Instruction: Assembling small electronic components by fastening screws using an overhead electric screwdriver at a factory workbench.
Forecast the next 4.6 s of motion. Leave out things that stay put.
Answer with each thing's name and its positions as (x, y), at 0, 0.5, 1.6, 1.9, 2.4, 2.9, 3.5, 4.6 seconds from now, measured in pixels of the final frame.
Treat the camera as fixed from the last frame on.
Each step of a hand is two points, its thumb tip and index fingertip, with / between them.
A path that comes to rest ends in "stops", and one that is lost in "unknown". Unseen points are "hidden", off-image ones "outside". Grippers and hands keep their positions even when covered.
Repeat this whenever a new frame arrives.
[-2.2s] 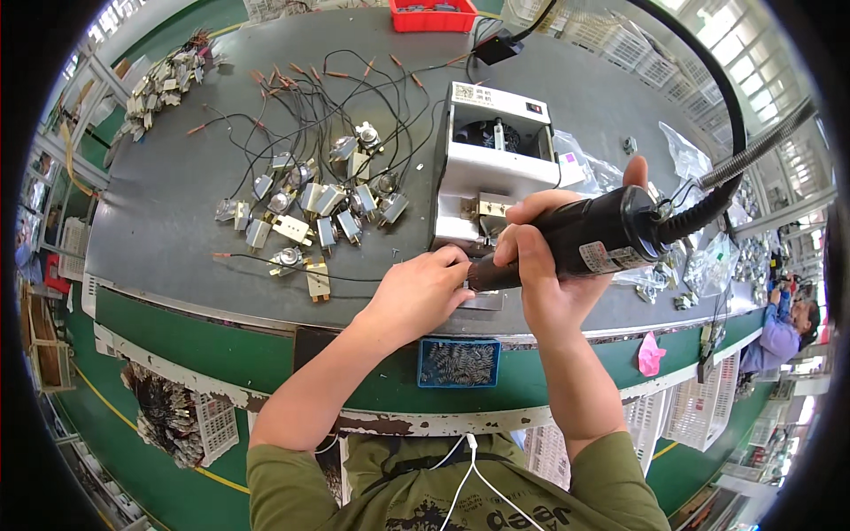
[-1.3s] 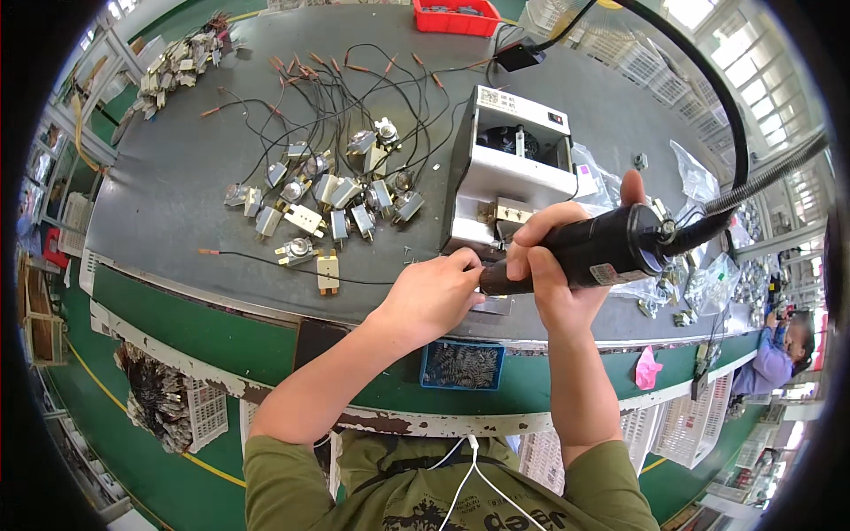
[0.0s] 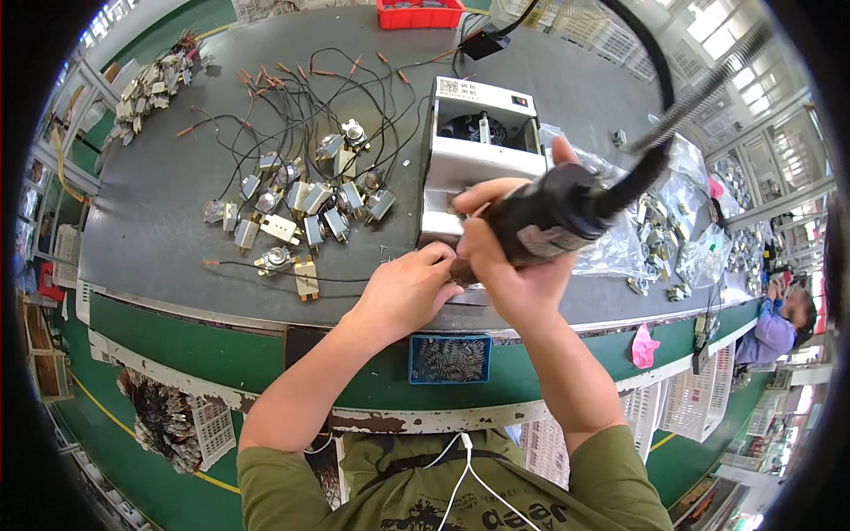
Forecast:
black electric screwdriver: (538, 222) (615, 213) (604, 200) (603, 199) (578, 165) (609, 240) (590, 255) (574, 247)
left hand: (455, 290)/(452, 270) (459, 292)/(464, 267) (456, 293)/(469, 273) (456, 292)/(469, 274) (456, 293)/(468, 273) (458, 296)/(463, 277) (459, 296)/(467, 270) (460, 294)/(468, 270)
right hand: (469, 231)/(572, 139) (573, 189)/(668, 134) (548, 179)/(651, 132) (545, 170)/(657, 138) (512, 171)/(574, 77) (543, 225)/(646, 156) (529, 245)/(624, 179) (503, 246)/(595, 165)

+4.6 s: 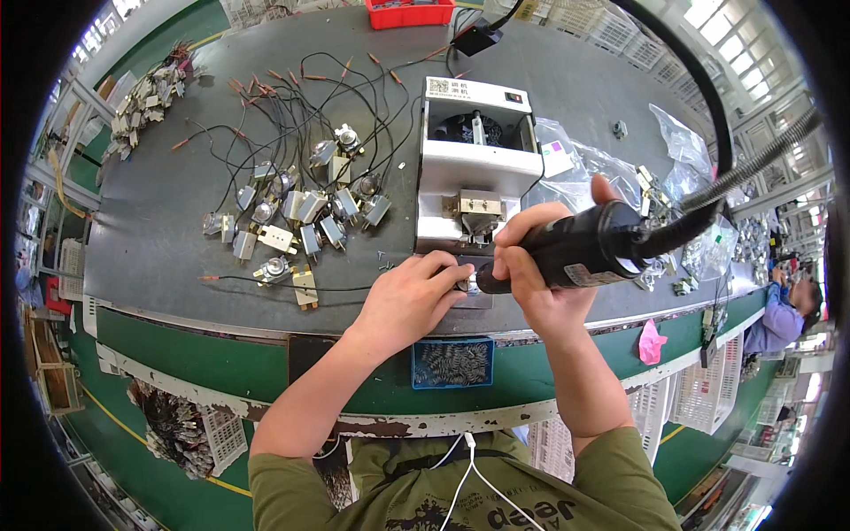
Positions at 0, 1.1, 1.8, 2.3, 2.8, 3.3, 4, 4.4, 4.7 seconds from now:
black electric screwdriver: (571, 250) (573, 142) stops
thermostat with black probe wire: (470, 281) (169, 354) hidden hidden hidden hidden hidden hidden hidden
cream thermostat with round metal cap and probe wire: (305, 288) (305, 288) (305, 288) (332, 311) (490, 429) (511, 350) (457, 281) (451, 279) (467, 279)
left hand: (459, 297)/(466, 273) (180, 367)/(162, 348) (201, 362)/(183, 353) (347, 327)/(341, 283) (375, 309)/(375, 255) (332, 303)/(334, 296) (416, 304)/(422, 290) (415, 294)/(418, 283) (450, 296)/(461, 274)
right hand: (497, 250)/(590, 162) (562, 309)/(628, 269) (474, 322)/(461, 305) (431, 345)/(411, 316) (475, 417)/(451, 391) (519, 341)/(502, 312) (460, 302)/(464, 277) (464, 307)/(468, 275) (476, 305)/(485, 268)

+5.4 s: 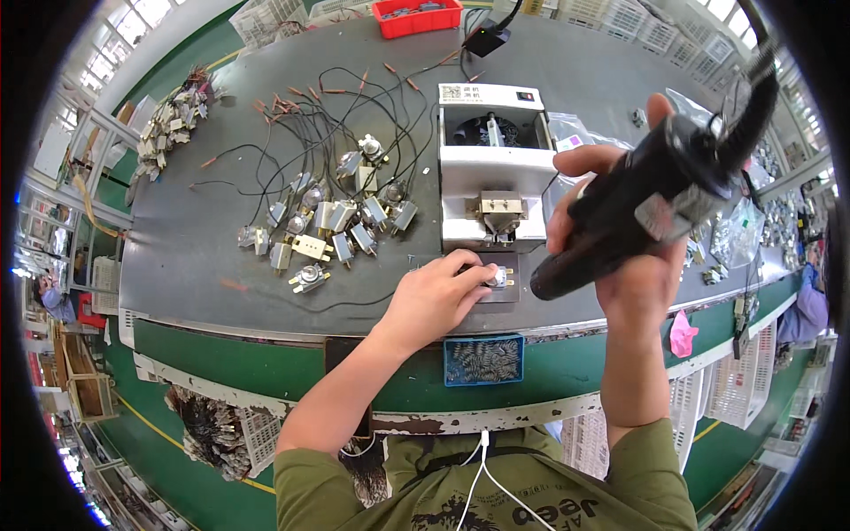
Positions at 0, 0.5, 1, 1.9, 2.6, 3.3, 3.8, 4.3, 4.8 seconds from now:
black electric screwdriver: (635, 206) (646, 235) (590, 232) (578, 221) (631, 249) (657, 270) (608, 237) (570, 228) (556, 231)
right hand: (624, 255)/(644, 106) (608, 280)/(669, 111) (530, 227)/(627, 139) (510, 255)/(554, 124) (580, 266)/(671, 132) (612, 265)/(717, 159) (539, 235)/(648, 131) (502, 233)/(594, 133) (490, 241)/(572, 126)

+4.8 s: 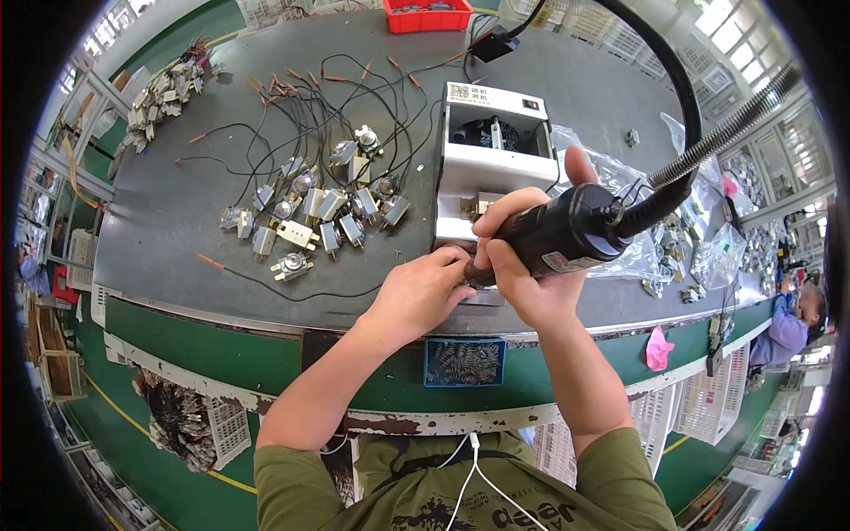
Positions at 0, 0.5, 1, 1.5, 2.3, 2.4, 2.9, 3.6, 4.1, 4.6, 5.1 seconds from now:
black electric screwdriver: (551, 236) (550, 237) (540, 238) (576, 165) (576, 165) (576, 165) (576, 165) (576, 165) (576, 165) (600, 194) (575, 165)
cream thermostat with round metal cap and probe wire: (467, 280) (468, 282) (457, 281) (445, 281) (445, 293) (447, 294) (457, 297) (477, 307) (464, 281) (480, 279) (478, 279)
left hand: (468, 293)/(463, 269) (468, 293)/(463, 270) (464, 293)/(462, 273) (431, 298)/(438, 269) (430, 312)/(438, 283) (432, 312)/(440, 283) (442, 314)/(452, 286) (461, 324)/(471, 293) (450, 305)/(457, 275) (467, 292)/(474, 266) (457, 293)/(466, 267)
right hand: (487, 240)/(580, 136) (491, 228)/(606, 176) (477, 243)/(577, 148) (527, 269)/(604, 251) (566, 264)/(570, 258) (574, 251)/(578, 247) (575, 233)/(580, 227) (480, 326)/(484, 284) (534, 275)/(577, 222) (538, 233)/(610, 107) (520, 289)/(528, 274)

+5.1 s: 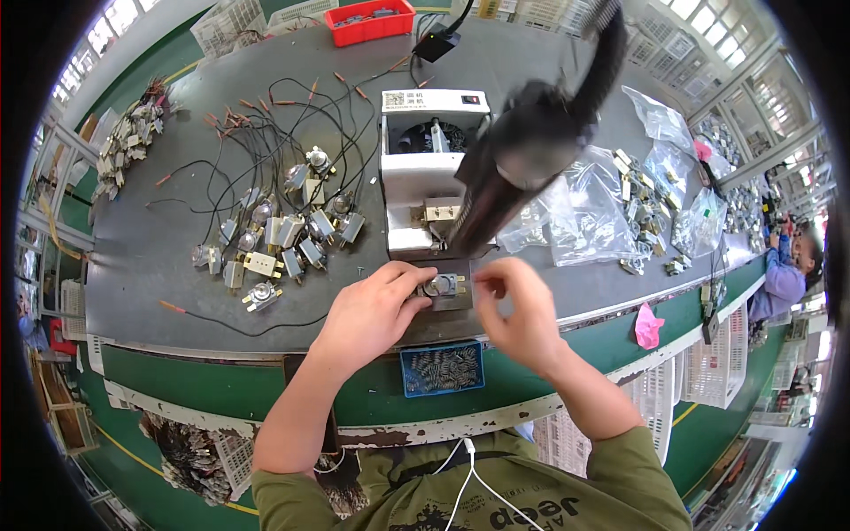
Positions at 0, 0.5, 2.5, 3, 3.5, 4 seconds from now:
black electric screwdriver: (515, 162) (515, 162) (535, 210) (536, 238) (523, 228) (523, 232)
right hand: (483, 290)/(487, 275) (459, 287)/(464, 279) (624, 260)/(545, 83) (464, 241)/(592, 121) (454, 229)/(566, 131) (454, 236)/(557, 134)

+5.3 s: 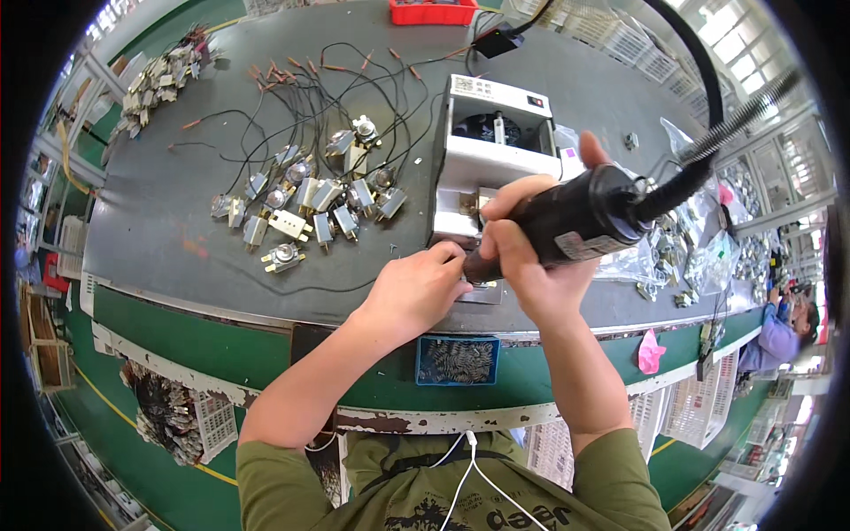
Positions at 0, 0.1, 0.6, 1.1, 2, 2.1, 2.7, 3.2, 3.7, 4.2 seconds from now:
black electric screwdriver: (564, 222) (559, 223) (552, 227) (545, 232) (613, 197) (611, 194) (597, 183) (617, 237) (595, 239) (593, 236)
right hand: (494, 221)/(592, 126) (491, 219)/(584, 124) (469, 237)/(569, 126) (470, 240)/(562, 133) (559, 175)/(658, 123) (554, 170)/(656, 121) (520, 173)/(620, 93) (549, 221)/(658, 150) (538, 221)/(642, 158) (522, 232)/(603, 155)

